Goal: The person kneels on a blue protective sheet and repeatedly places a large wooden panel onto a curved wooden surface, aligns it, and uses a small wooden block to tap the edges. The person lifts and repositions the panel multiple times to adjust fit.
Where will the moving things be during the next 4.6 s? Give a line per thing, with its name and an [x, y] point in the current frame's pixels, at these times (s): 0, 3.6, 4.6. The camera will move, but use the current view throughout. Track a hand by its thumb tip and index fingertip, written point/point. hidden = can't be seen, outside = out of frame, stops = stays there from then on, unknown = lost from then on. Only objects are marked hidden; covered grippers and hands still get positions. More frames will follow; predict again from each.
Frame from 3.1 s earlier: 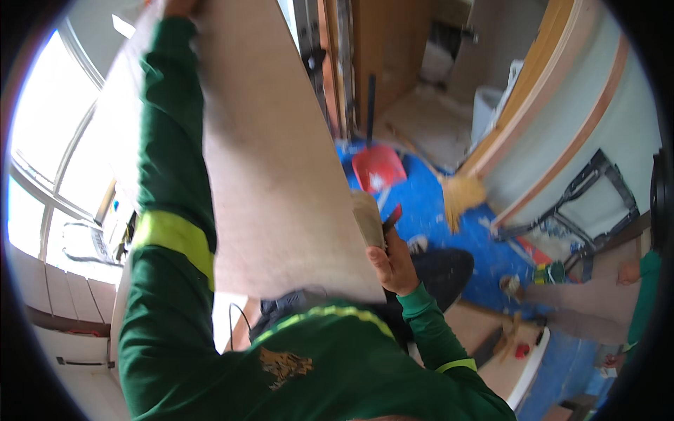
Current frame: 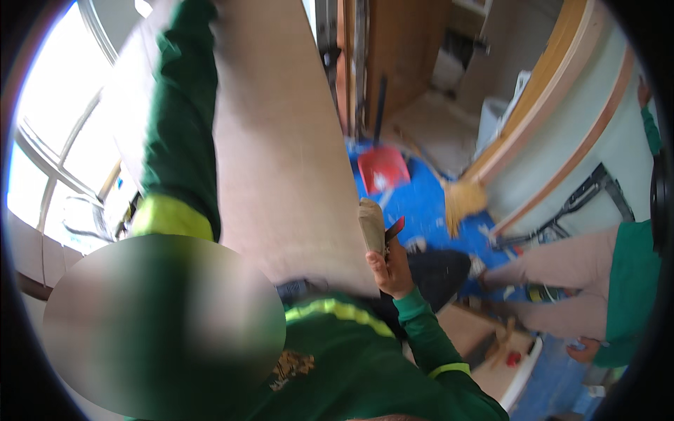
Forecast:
small wooden block plane: [373, 229] [388, 285] [357, 119]
right hand: [366, 250]/[378, 220] [385, 303]/[392, 281] [352, 156]/[359, 124]

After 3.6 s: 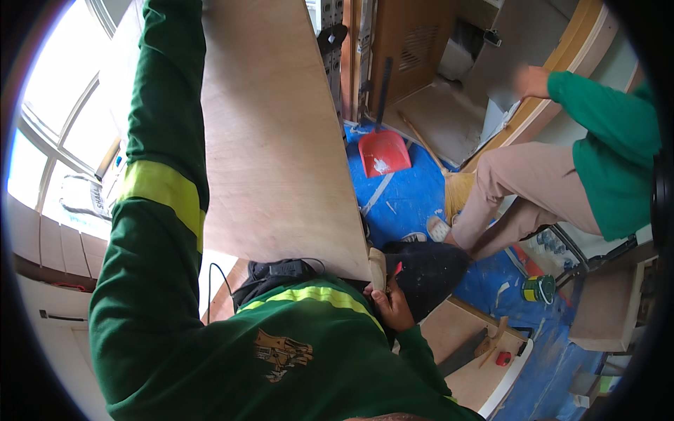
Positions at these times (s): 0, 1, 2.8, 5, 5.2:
small wooden block plane: [378, 272] [347, 93] [344, 72] [391, 279] [418, 275]
right hand: [374, 290]/[382, 268] [340, 131]/[349, 99] [342, 43]/[336, 27] [383, 296]/[384, 286] [423, 285]/[409, 287]

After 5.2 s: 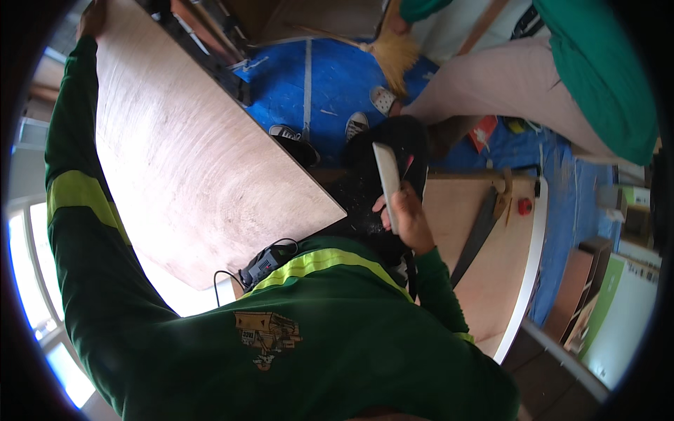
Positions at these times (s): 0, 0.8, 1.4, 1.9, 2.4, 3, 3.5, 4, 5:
large plywood panel: hidden [169, 184] [207, 143] [181, 152] [181, 152] [181, 152] [181, 152] [181, 152] [238, 166]
small wooden block plane: [389, 181] [399, 156] [394, 138] [353, 72] [344, 45] [361, 88] [389, 105] [426, 119] [453, 205]
right hand: [400, 190]/[387, 195] [409, 156]/[401, 159] [407, 144]/[399, 143] [383, 77]/[374, 67] [395, 122]/[403, 111] [379, 108]/[380, 101] [398, 122]/[398, 115] [410, 155]/[422, 130] [447, 219]/[448, 224]

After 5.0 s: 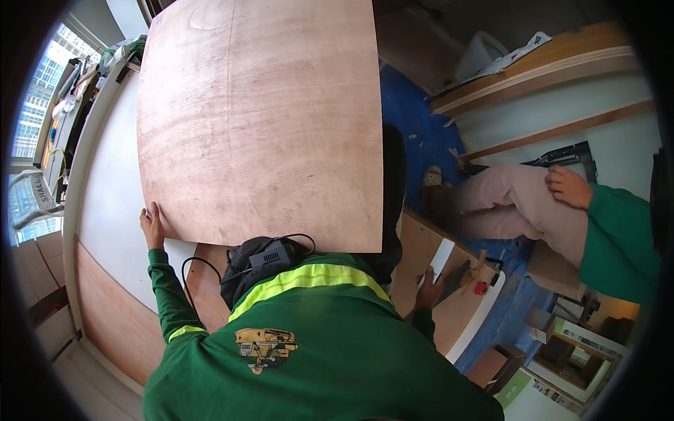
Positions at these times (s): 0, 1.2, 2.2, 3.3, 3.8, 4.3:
large plywood panel: [258, 126] [229, 123] [140, 217] [165, 188] [167, 189] [160, 189]
left hand: [152, 202]/[142, 210] [115, 217]/[129, 224] [161, 342]/[161, 326] [143, 307]/[143, 303] [138, 299]/[135, 299] [136, 296]/[137, 300]
right hand: [430, 269]/[427, 273] [318, 121]/[309, 100] [210, 37]/[208, 59] [219, 198]/[221, 199] [213, 187]/[220, 192] [214, 183]/[219, 194]

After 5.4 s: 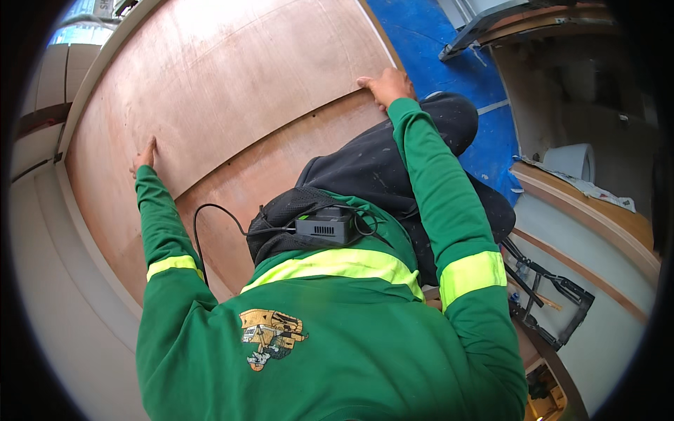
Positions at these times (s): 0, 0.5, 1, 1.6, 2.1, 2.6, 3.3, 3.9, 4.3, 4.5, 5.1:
large plywood panel: [242, 68] [247, 84] [245, 96] [236, 102] [240, 93] [202, 99] [206, 97] [221, 66] [217, 70] [226, 68] [212, 104]
left hand: [151, 141]/[135, 157] [156, 138]/[135, 158] [161, 165]/[151, 171] [179, 195]/[166, 194] [179, 191]/[162, 198] [187, 189]/[167, 214] [189, 192]/[165, 213] [183, 202]/[168, 206] [182, 196]/[167, 202] [179, 193]/[164, 198] [177, 193]/[163, 198]
right hand: [357, 79]/[377, 86] [360, 79]/[376, 90] [347, 87]/[371, 98] [346, 87]/[374, 98] [343, 84]/[370, 90] [330, 98]/[340, 78] [296, 120]/[296, 85] [519, 203]/[525, 207] [550, 161]/[554, 158] [526, 62]/[528, 54] [384, 88]/[377, 94]

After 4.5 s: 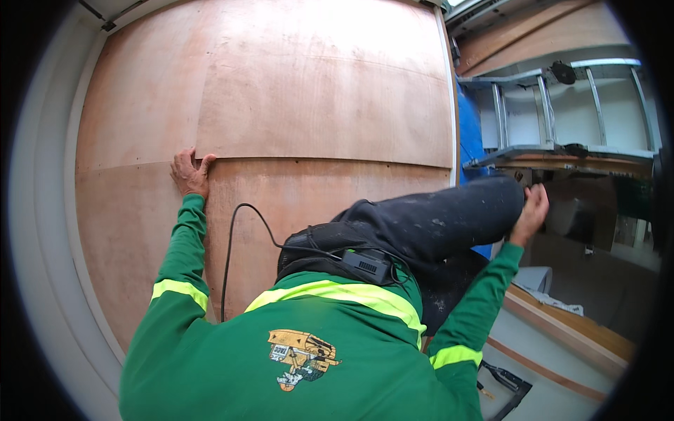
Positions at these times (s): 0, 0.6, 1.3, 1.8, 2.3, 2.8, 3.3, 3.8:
large plywood panel: [326, 84] [322, 106] [285, 92] [271, 80] [278, 101] [318, 122] [316, 127] [311, 130]
left hand: [213, 157]/[191, 151] [209, 156]/[189, 150] [143, 131]/[142, 133] [140, 128]/[140, 141] [145, 129]/[144, 139] [143, 123]/[143, 131] [147, 123]/[142, 127] [142, 124]/[144, 133]
right hand: [536, 190]/[537, 186] [454, 174]/[440, 175] [293, 189]/[303, 159] [267, 121]/[291, 94] [273, 124]/[292, 97] [265, 118]/[284, 95] [257, 126]/[277, 104] [265, 158]/[266, 120]

